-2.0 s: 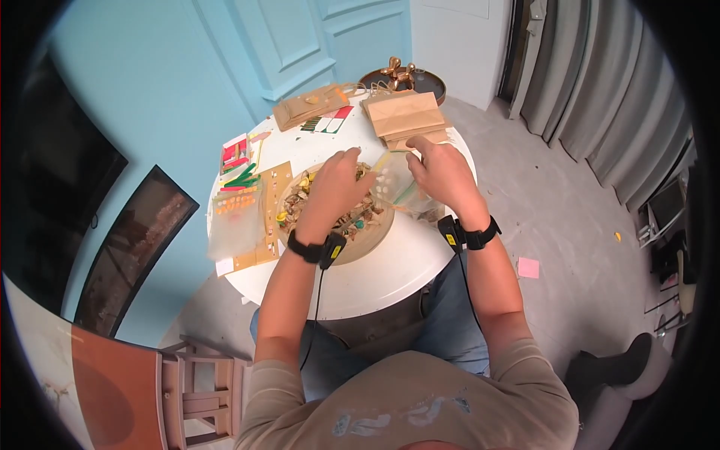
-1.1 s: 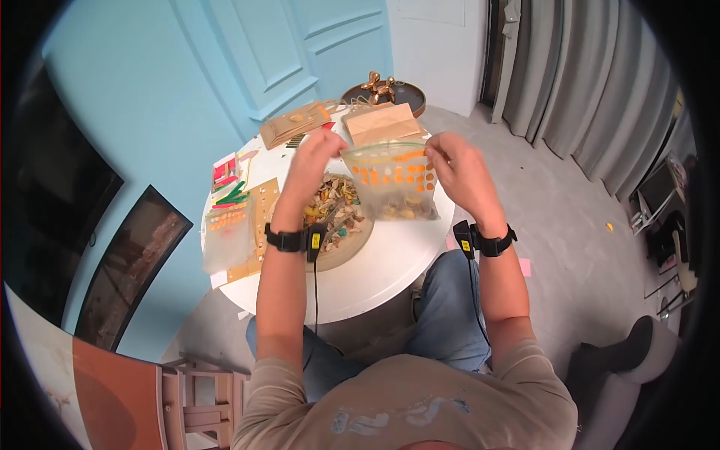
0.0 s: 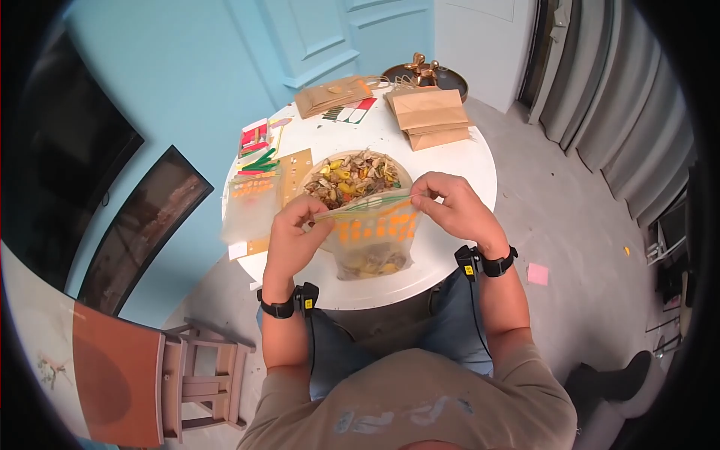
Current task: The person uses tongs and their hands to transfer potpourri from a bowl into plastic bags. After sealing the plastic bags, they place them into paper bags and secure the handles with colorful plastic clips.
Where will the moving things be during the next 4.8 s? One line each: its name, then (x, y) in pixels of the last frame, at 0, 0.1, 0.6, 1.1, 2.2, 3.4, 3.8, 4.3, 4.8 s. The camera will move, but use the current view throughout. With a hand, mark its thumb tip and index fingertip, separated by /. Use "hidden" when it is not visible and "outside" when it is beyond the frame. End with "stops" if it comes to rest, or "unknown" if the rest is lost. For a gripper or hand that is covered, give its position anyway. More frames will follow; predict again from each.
orange-dotted zip bag filled with potpourri: (372, 236) (373, 236) (367, 248) (366, 247) (373, 249) (378, 240) (384, 239) (407, 239) (422, 236)
brown paper bag with handles: (429, 110) (429, 110) (429, 110) (429, 110) (429, 110) (429, 110) (429, 110) (434, 106) (417, 97)
left hand: (332, 224)/(326, 220) (335, 218)/(331, 215) (343, 243)/(338, 237) (349, 237)/(344, 230) (356, 244)/(349, 237) (348, 230)/(343, 228) (348, 226)/(350, 206) (404, 102)/(401, 87) (390, 86)/(389, 83)
right hand: (415, 203)/(413, 196) (407, 201)/(404, 186) (391, 229)/(387, 220) (380, 230)/(379, 222) (388, 231)/(388, 224) (406, 210)/(408, 207) (414, 217)/(413, 210) (433, 228)/(429, 220) (438, 223)/(431, 212)

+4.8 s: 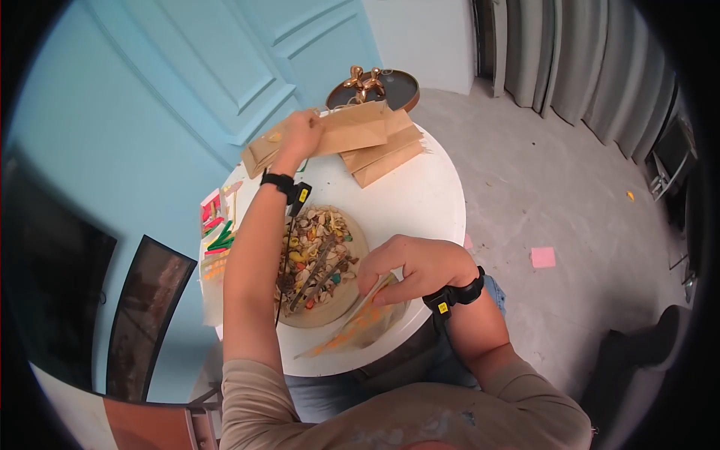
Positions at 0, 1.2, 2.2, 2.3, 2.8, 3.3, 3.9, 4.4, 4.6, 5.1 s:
orange-dotted zip bag filled with potpourri: (358, 324) (350, 380) (356, 403) (354, 406) (327, 437) (179, 420) (164, 358) (208, 351) hidden hidden
brown paper bag with handles: (349, 128) (257, 337) (240, 378) (237, 378) (208, 382) (212, 377) (217, 379) (215, 368) (215, 361) (221, 344)
left hand: (317, 126)/(315, 122) (228, 331)/(225, 320) (195, 395)/(197, 400) (194, 393)/(195, 397) (179, 383)/(195, 400) (189, 370)/(209, 391) (192, 372)/(211, 384) (191, 361)/(209, 371) (189, 361)/(211, 372) (228, 364)/(228, 360)
right hand: (374, 304)/(364, 293) (280, 310)/(287, 321) (306, 348)/(329, 347) (303, 356)/(329, 353) (343, 412)/(322, 401) unknown

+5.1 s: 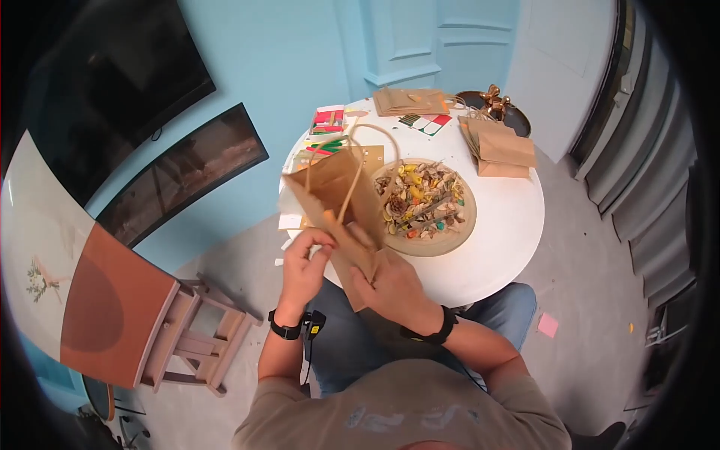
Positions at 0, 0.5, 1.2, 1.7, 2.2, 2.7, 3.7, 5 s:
brown paper bag with handles: (341, 219) (345, 232) (364, 154) (384, 73) (459, 132) (494, 154) (490, 158) (498, 218)
green plastic clip: (326, 146) (326, 146) (326, 146) (326, 146) (326, 146) (332, 144) (325, 117) (481, 173)
left hand: (321, 245)/(323, 241) (301, 219)/(312, 206) (284, 158)/(280, 150) (290, 165)/(289, 160) (315, 149)/(319, 140) (316, 150)/(320, 149) (314, 115)/(314, 114) (451, 167)/(472, 148)
right hand: (353, 275)/(366, 254) (360, 267)/(364, 243) (421, 144)/(414, 123) (415, 75)/(413, 60) (501, 138)/(500, 137) (523, 189)/(521, 186) (509, 195)/(507, 189) (484, 225)/(488, 207)

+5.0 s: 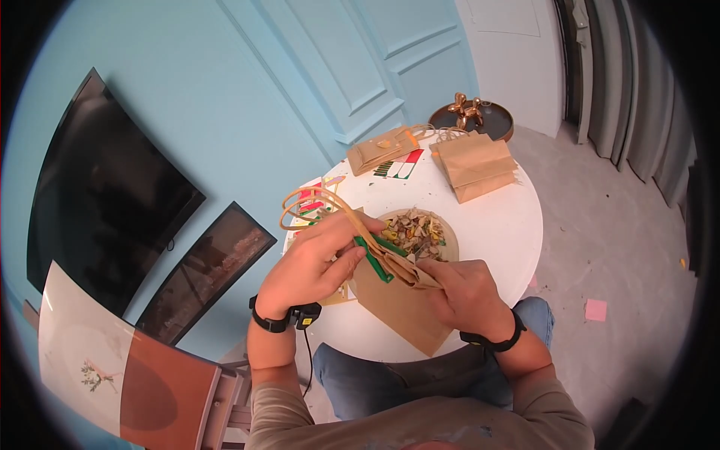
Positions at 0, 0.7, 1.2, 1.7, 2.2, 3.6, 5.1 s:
brown paper bag with handles: (403, 295) (375, 243) (337, 150) (345, 183) (345, 172) (354, 178) (354, 178)
green plastic clip: (377, 254) (342, 197) (320, 113) (325, 154) (331, 146) stops
orange-dotted clear zip bag: (313, 260) (313, 260) (313, 260) (313, 260) (313, 260) (298, 243) (473, 301)
left hand: (359, 250)/(375, 224) (287, 242)/(274, 210) (267, 269)/(261, 255) (262, 269)/(256, 256) (266, 265)/(262, 253) (298, 263)/(297, 265) (452, 311)/(452, 307)
right hand: (426, 285)/(423, 267) (383, 217)/(401, 224) (338, 135)/(350, 136) (344, 176)/(352, 177) (334, 167)/(348, 176) (395, 252)/(405, 260) (459, 313)/(479, 309)

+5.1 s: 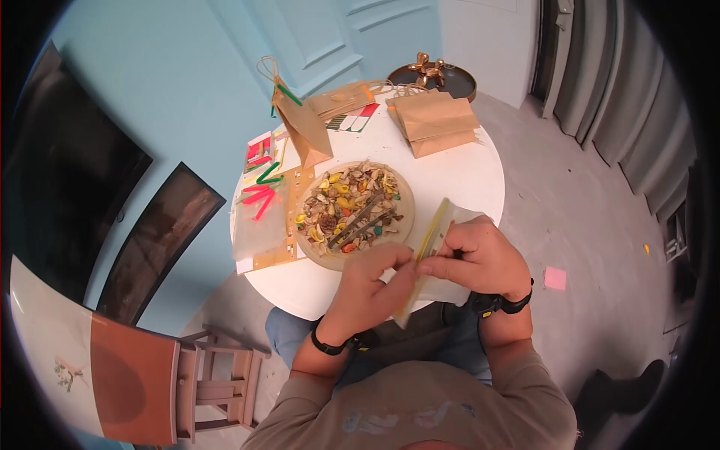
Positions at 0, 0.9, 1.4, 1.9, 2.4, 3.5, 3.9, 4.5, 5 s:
orange-dotted clear zip bag: (433, 256) (399, 231) (378, 207) (399, 209) (425, 212) (403, 212) (397, 216) (401, 206) (398, 206)
metal tongs: (357, 223) (357, 223) (357, 223) (357, 223) (364, 211) (297, 224) (307, 220) (323, 208) (373, 216)
left hand: (411, 268)/(410, 263) (372, 236)/(376, 238) (353, 230)/(344, 230) (388, 263)/(398, 248) (360, 231)/(357, 214) (293, 231)/(286, 229) (308, 225)/(300, 221) (317, 217)/(310, 215) (374, 232)/(364, 215)
right hand: (419, 269)/(441, 265) (406, 227)/(423, 232) (401, 215)/(397, 193) (413, 217)/(416, 210) (443, 189)/(451, 199) (427, 189)/(433, 195) (416, 193)/(425, 200) (420, 185)/(427, 194) (417, 184)/(424, 194)

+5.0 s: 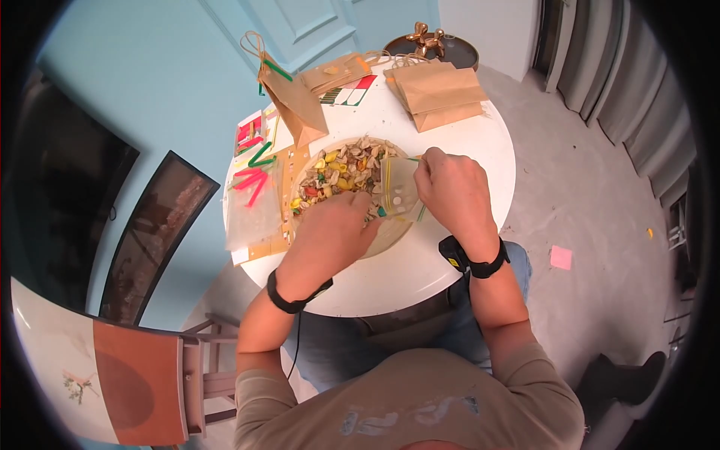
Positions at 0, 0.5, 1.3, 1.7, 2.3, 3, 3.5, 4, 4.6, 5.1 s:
metal tongs: (375, 199) (299, 219) (310, 202) (389, 189) (289, 213) (287, 212) (296, 197) (387, 200) (299, 191) (301, 192)
small brown pine cone: (324, 208) (324, 208) (322, 197) (409, 189) hidden hidden hidden hidden hidden hidden
left hand: (378, 219)/(365, 201) (300, 231)/(288, 223) (304, 222)/(293, 214) (383, 215)/(372, 197) (285, 228)/(276, 226) (282, 221)/(278, 225) (291, 210)/(287, 211) (379, 221)/(367, 205) (292, 201)/(288, 207) (295, 200)/(290, 204)

